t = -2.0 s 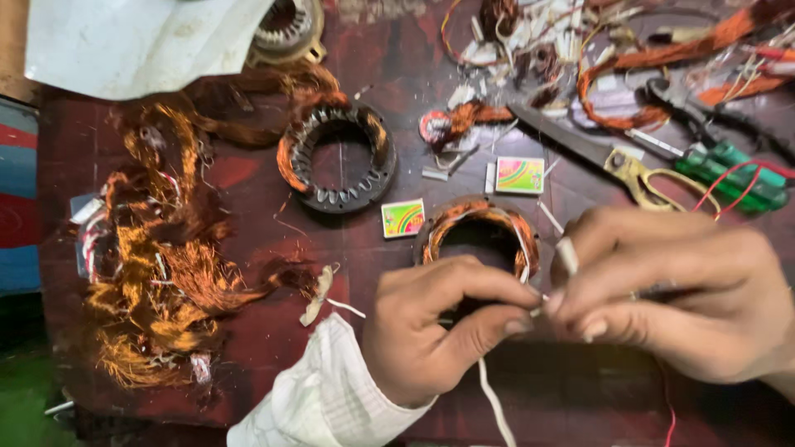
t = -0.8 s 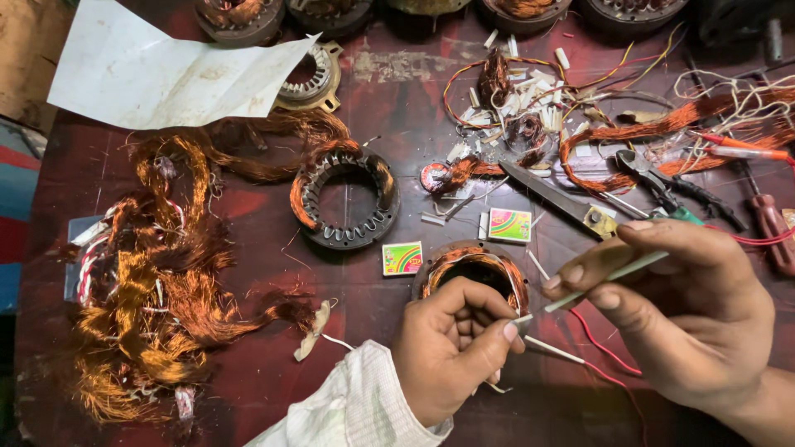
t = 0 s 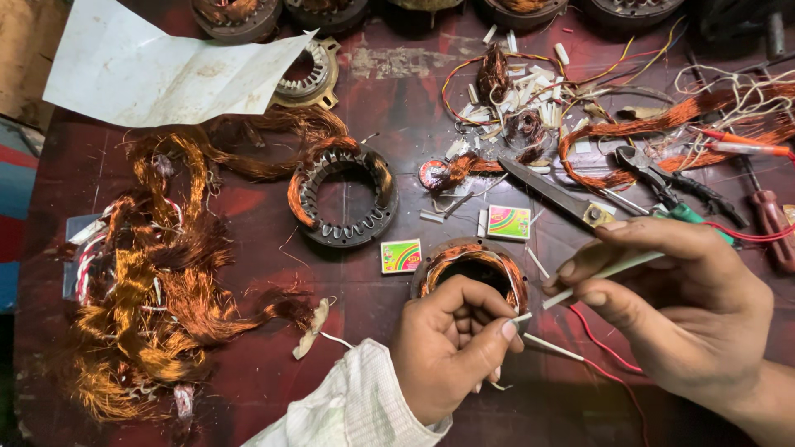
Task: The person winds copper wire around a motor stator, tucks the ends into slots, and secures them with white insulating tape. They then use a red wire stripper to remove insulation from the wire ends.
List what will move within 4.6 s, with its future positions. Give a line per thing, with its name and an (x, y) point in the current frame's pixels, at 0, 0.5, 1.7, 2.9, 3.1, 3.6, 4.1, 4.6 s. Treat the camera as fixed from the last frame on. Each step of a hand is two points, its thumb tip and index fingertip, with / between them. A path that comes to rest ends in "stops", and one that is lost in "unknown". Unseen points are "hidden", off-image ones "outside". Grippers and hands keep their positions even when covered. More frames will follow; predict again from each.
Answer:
white insulating sleeve: (602, 277) (582, 282) (438, 355) (475, 325) (478, 329) hidden hidden hidden
white lead wire: (497, 384) (497, 383) (494, 352) (428, 315) (427, 316) hidden hidden hidden
left hand: (504, 330)/(506, 318) (505, 331)/(507, 317) (480, 349)/(481, 338) (506, 343)/(520, 327) (464, 337)/(485, 314) (440, 336)/(467, 319) (491, 345)/(510, 333) (532, 343)/(538, 305)
right hand: (601, 293)/(622, 231) (581, 297)/(589, 247) (512, 377)/(515, 362) (531, 345)/(525, 328) (535, 356)/(528, 331) (626, 254)/(621, 241) (554, 361)/(545, 335) (560, 359)/(545, 333)

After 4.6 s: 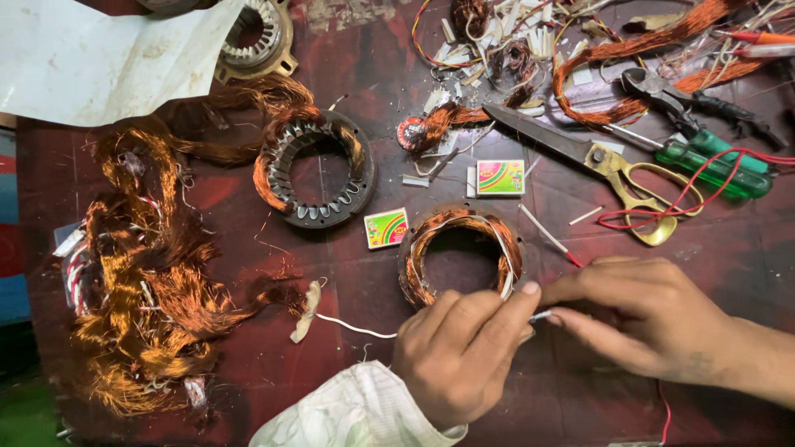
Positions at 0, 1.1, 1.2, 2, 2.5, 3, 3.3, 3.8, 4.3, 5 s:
left hand: (522, 324)/(524, 286) (492, 331)/(525, 292) (505, 338)/(534, 299) (539, 348)/(554, 331) (525, 344)/(553, 324) (526, 345)/(551, 327) (524, 348)/(545, 335) (536, 348)/(546, 330) (532, 351)/(537, 338) (525, 342)/(527, 326)
right hand: (565, 323)/(548, 296) (550, 330)/(557, 301) (548, 340)/(552, 317) (582, 320)/(586, 299) (591, 346)/(596, 328) (595, 316)/(596, 297) (586, 307)/(589, 288) (576, 386)/(570, 371) (577, 371)/(578, 364) (563, 359)/(570, 351)

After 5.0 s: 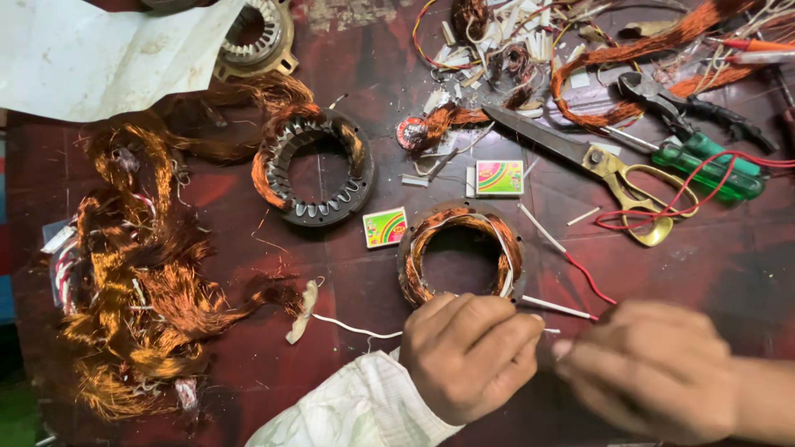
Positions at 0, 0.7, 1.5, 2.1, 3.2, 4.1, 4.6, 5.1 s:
right hand: (565, 354)/(573, 346) (566, 346)/(570, 331) (566, 313)/(573, 294) (560, 334)/(560, 310) (567, 332)/(572, 319) (564, 341)/(568, 319) (563, 343)/(577, 330) (568, 323)/(565, 297)

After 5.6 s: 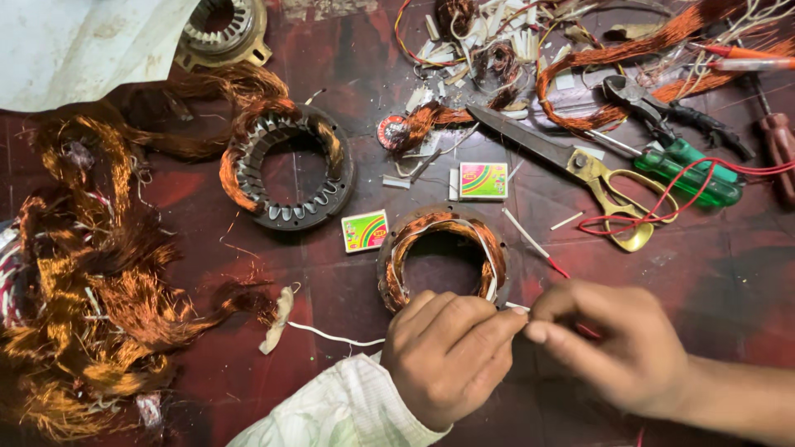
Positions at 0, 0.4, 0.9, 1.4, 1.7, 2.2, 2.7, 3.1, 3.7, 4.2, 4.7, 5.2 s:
left hand: (502, 332)/(515, 310) (507, 335)/(522, 313) (507, 333)/(520, 312) (503, 329)/(519, 309) (508, 331)/(522, 313) (512, 334)/(524, 312) (509, 329)/(522, 310) (510, 329)/(520, 311) (519, 328)/(524, 310) (515, 323)/(522, 302) (505, 316)/(508, 298) (493, 289)/(496, 253)
right hand: (548, 326)/(547, 297) (571, 330)/(559, 311) (559, 302)/(544, 284) (562, 325)/(532, 321) (568, 333)/(559, 306) (555, 312)/(548, 286) (549, 335)/(559, 309) (528, 323)/(544, 309) (531, 303)/(544, 312) (528, 314)/(544, 311) (517, 320)/(562, 317) (759, 243)/(760, 258)

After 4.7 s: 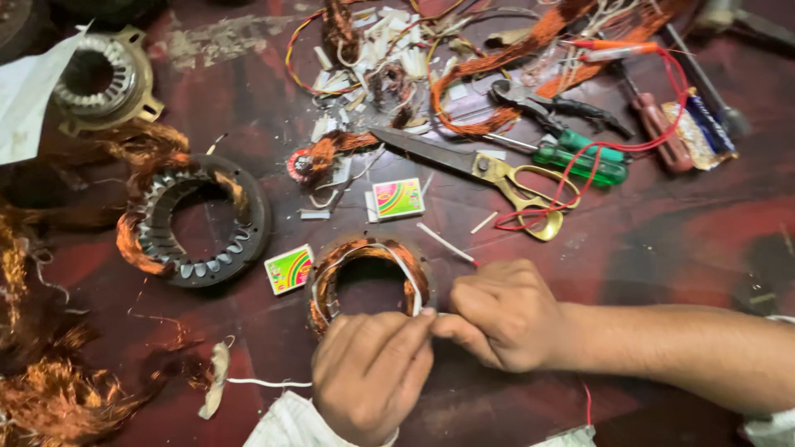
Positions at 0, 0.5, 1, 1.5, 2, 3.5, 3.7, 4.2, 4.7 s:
white insulating sleeve: hidden (405, 287) (369, 319) stops
white lead wire: (271, 384) (271, 384) (271, 384) (271, 384) (271, 384) (271, 384) (271, 384) (271, 384) (359, 363)
orange test probes with red leads: (617, 48) (617, 48) (594, 111) (573, 166) (554, 218) (479, 243) (477, 292) stops
tangled beige string: (611, 15) hidden hidden hidden (525, 167) (496, 196) (489, 211) stops
left hand: (427, 329)/(423, 312) (408, 307)/(401, 273) (370, 382)/(328, 342) (362, 397)/(344, 399) (423, 369)/(368, 366) (360, 375)/(330, 361) (343, 373)/(329, 354) (341, 364)/(346, 349) (348, 361)/(346, 353)
right hand: (442, 330)/(484, 318) (649, 216)/(652, 229) (592, 254)/(592, 253) (577, 251)/(572, 238) (567, 256)/(555, 233) (506, 261)/(509, 232) (487, 341)/(471, 334) (438, 419)/(406, 398) (411, 373)/(413, 356)

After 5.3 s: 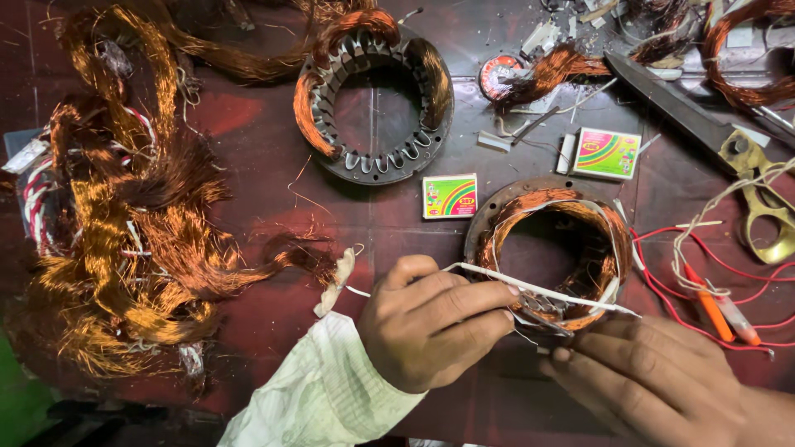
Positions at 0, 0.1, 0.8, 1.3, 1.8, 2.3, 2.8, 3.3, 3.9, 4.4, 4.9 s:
white lead wire: (524, 338) (525, 337) (521, 329) (522, 323) (450, 313) (450, 313) (450, 313) (452, 315) (447, 322) (442, 348) (466, 336)
orange test probes with red leads: (719, 309) (719, 309) (719, 309) (719, 309) (719, 309) (719, 309) (719, 309) (781, 346) (787, 327) outside outside
beige tape scrap: (337, 283) (337, 283) (337, 283) (337, 283) (337, 283) (337, 283) (337, 283) (358, 278) (339, 276) stops
left hand: (498, 322)/(503, 320) (497, 322)/(502, 320) (497, 324)/(504, 321) (494, 328)/(504, 325) (343, 295)/(309, 306) (316, 346)/(303, 327) (336, 302)/(362, 265) (333, 293)/(345, 286) (329, 322)/(318, 303) (316, 347)/(311, 332) (353, 340)/(341, 319)
right hand: (555, 365)/(563, 350) (551, 361)/(562, 347) (565, 363)/(547, 339) (541, 345)/(552, 332) (709, 250)/(713, 247) (688, 236)/(699, 218) outside (736, 324)/(771, 290) (751, 327)/(766, 300) (759, 335)/(785, 291) outside

